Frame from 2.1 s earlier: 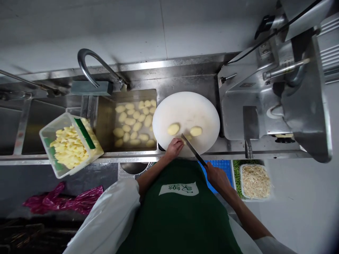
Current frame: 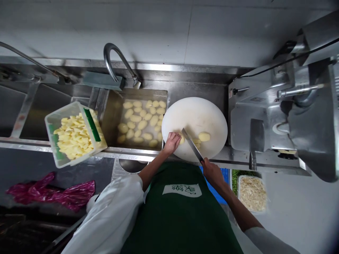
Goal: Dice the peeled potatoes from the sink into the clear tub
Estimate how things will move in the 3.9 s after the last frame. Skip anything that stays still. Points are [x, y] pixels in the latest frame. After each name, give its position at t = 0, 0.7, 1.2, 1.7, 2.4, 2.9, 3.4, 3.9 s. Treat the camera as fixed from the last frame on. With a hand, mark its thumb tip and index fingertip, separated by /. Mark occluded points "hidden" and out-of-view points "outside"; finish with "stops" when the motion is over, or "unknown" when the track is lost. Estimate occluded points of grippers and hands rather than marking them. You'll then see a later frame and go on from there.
steel cleaver with black handle: [192, 145] [189, 148] [188, 147] [188, 141] [190, 142] [188, 152] [199, 145] [190, 143]
peeled potato: [180, 140] [184, 143] [191, 141] [168, 124] [182, 145] [177, 146] [177, 147] [171, 147]
left hand: [181, 138]/[182, 137] [190, 142]/[187, 141] [191, 146]/[185, 143] [164, 116]/[170, 122] [185, 150]/[184, 146] [179, 149]/[181, 147] [174, 149]/[182, 147] [176, 144]/[176, 143]
right hand: [203, 162]/[204, 165] [194, 157]/[194, 159] [194, 157]/[194, 158] [196, 154]/[197, 156] [199, 158]/[200, 160] [198, 169]/[199, 171] [210, 166]/[210, 167] [199, 161]/[200, 163]

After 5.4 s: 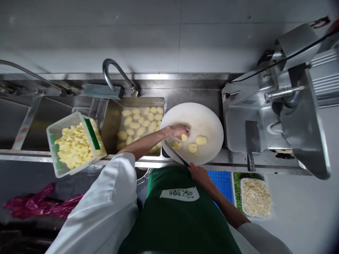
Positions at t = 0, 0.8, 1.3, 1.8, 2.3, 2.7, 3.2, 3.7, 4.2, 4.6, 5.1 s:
steel cleaver with black handle: [175, 153] [181, 145] [180, 146] [198, 150] [226, 152] [210, 149] [200, 151] [189, 138] [89, 149] [157, 135] [219, 151]
cut potato piece: [201, 140] [201, 140] [201, 140] [201, 140] [201, 140] [203, 139] [204, 130] [191, 123] hidden hidden hidden
bunch of diced potato: hidden [185, 139] [185, 139] [183, 136] [188, 139] [191, 139] [196, 133] [183, 127] [70, 146] [79, 135] hidden
right hand: [190, 168]/[192, 170] [190, 161]/[192, 163] [189, 162]/[191, 165] [211, 162]/[211, 159] [226, 167]/[230, 173] [209, 163]/[212, 169] [198, 160]/[200, 163] [183, 155]/[187, 160] [99, 156]/[103, 155] [158, 151]/[166, 156] [215, 164]/[218, 173]

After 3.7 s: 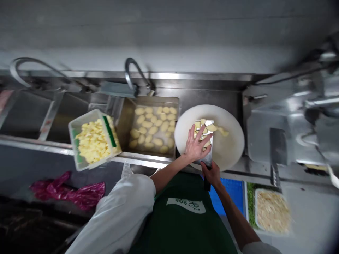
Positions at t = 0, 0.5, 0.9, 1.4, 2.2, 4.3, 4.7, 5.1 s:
steel cleaver with black handle: [207, 144] [107, 147] [174, 139] [239, 160] [207, 139] [193, 148] [196, 152] [194, 149]
bunch of diced potato: [201, 132] [90, 142] [96, 131] hidden hidden hidden hidden hidden
small bunch of potato chunks: [221, 131] [221, 131] [221, 131] [221, 131] [204, 128] hidden hidden hidden
left hand: [210, 147]/[211, 135] [100, 139]/[95, 134] [101, 130]/[99, 125] [197, 139]/[198, 126] [208, 131]/[210, 125] unknown
right hand: [200, 162]/[204, 167] [116, 155]/[120, 154] [175, 155]/[182, 161] [234, 175]/[237, 184] [206, 152]/[209, 157] [189, 165]/[194, 174] [191, 168]/[195, 179] [190, 166]/[193, 176]

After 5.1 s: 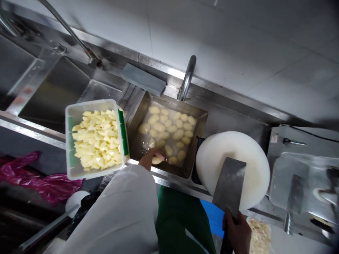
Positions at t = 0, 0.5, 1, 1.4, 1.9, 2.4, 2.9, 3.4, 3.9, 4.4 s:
steel cleaver with black handle: [229, 186] [242, 189] [264, 196] [263, 194] [243, 196] [244, 199] [236, 182] [226, 170] [234, 175] [235, 171]
peeled potato: hidden [184, 146] [228, 176] [231, 175] [231, 181] [228, 183] [225, 180] [224, 180] [249, 190] [236, 185]
peeled potato: hidden [193, 139] [244, 160] stops
right hand: [225, 208]/[228, 221] [240, 211]/[240, 220] [264, 219]/[260, 221] [266, 218]/[261, 214] [256, 224]/[252, 220] [264, 241]/[255, 232] [249, 213]/[243, 208] [239, 192]/[234, 189] [242, 198]/[240, 195] [247, 202]/[239, 195]

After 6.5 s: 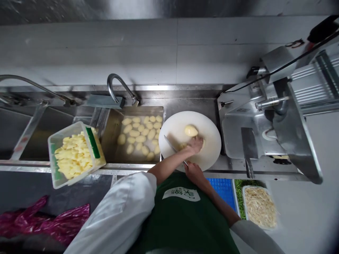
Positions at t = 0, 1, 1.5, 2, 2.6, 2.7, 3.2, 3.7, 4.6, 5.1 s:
steel cleaver with black handle: [174, 148] [180, 152] [175, 147] [182, 147] [187, 145] [186, 145] [181, 144] [177, 143] [172, 144] [166, 151]
peeled potato: [183, 147] [177, 155] [177, 155] [175, 153] [178, 154] [178, 155] [179, 155] [177, 156] [173, 158] hidden
peeled potato half: [198, 145] [187, 148] [187, 148] [187, 148] [187, 148] [187, 148] [187, 148] [187, 148] [187, 148] [191, 147]
left hand: [202, 145]/[203, 142] [177, 155]/[178, 153] [176, 156]/[178, 154] [169, 154]/[173, 151] [176, 160]/[176, 152] [173, 159]/[177, 152] [174, 159]/[175, 157] [174, 159]/[175, 158] [174, 161]/[176, 161] [190, 150]/[197, 151]
right hand: [185, 165]/[186, 166] [191, 170]/[193, 172] [185, 164]/[186, 165] [192, 164]/[193, 166] [194, 163]/[195, 165] [194, 162]/[196, 164] [190, 161]/[191, 163] [185, 161]/[186, 163] [180, 160]/[181, 161] [178, 165]/[179, 164]

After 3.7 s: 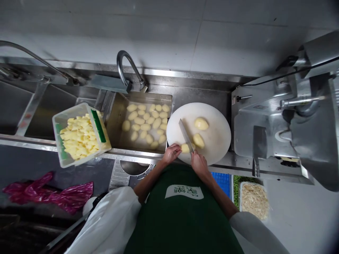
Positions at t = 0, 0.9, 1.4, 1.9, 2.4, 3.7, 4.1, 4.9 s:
steel cleaver with black handle: [186, 135] [180, 136] [173, 143] [178, 148] [183, 146] [189, 139] [186, 140] [181, 146]
peeled potato half: [199, 140] [199, 140] [200, 141] [192, 136] [178, 122] [183, 142] [180, 142] hidden
left hand: [182, 151]/[182, 151] [182, 153]/[183, 154] [199, 144]/[205, 146] [189, 137]/[195, 134] [176, 125]/[182, 122] [179, 144]/[180, 144] [179, 144]/[180, 144] [205, 129]/[209, 122]
right hand: [193, 155]/[193, 156] [187, 153]/[188, 154] [185, 158]/[185, 157] [186, 159]/[186, 158] [194, 161]/[194, 162] [195, 156]/[196, 158] [193, 157]/[194, 159] [191, 158]/[191, 159]

